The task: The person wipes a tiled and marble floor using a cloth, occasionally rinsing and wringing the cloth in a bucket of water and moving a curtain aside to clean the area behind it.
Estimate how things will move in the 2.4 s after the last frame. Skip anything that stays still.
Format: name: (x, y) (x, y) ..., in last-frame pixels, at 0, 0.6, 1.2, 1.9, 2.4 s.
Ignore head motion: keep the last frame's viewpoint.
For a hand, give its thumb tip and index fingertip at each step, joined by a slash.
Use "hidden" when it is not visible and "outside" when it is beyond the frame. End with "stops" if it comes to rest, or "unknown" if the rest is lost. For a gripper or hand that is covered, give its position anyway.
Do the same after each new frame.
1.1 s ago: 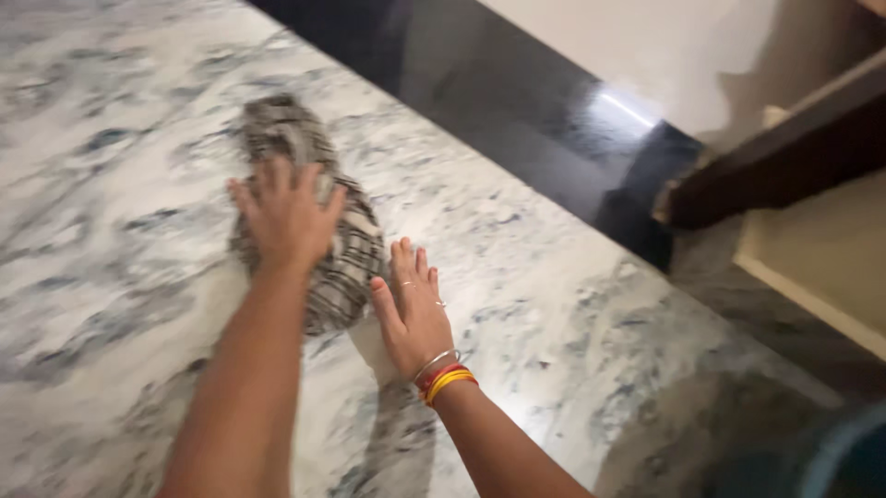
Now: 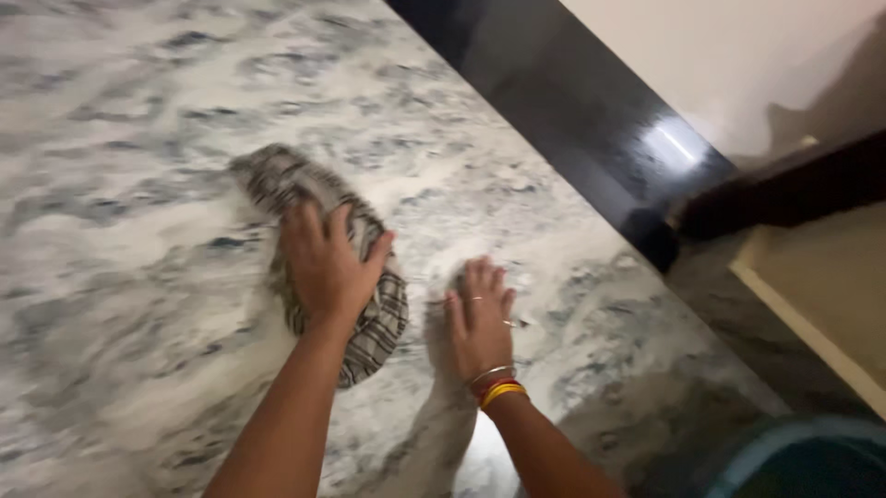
grey striped cleaning cloth: (332, 263) (528, 382) (198, 384) (203, 407) (198, 407)
left hand: (390, 234)/(340, 203) (556, 410)/(578, 357) (252, 362)/(205, 339) (260, 368)/(203, 347) (253, 371)/(196, 351)
right hand: (452, 298)/(475, 261) (588, 339)/(599, 325) (310, 451)/(342, 327) (326, 458)/(339, 328) (327, 454)/(334, 325)

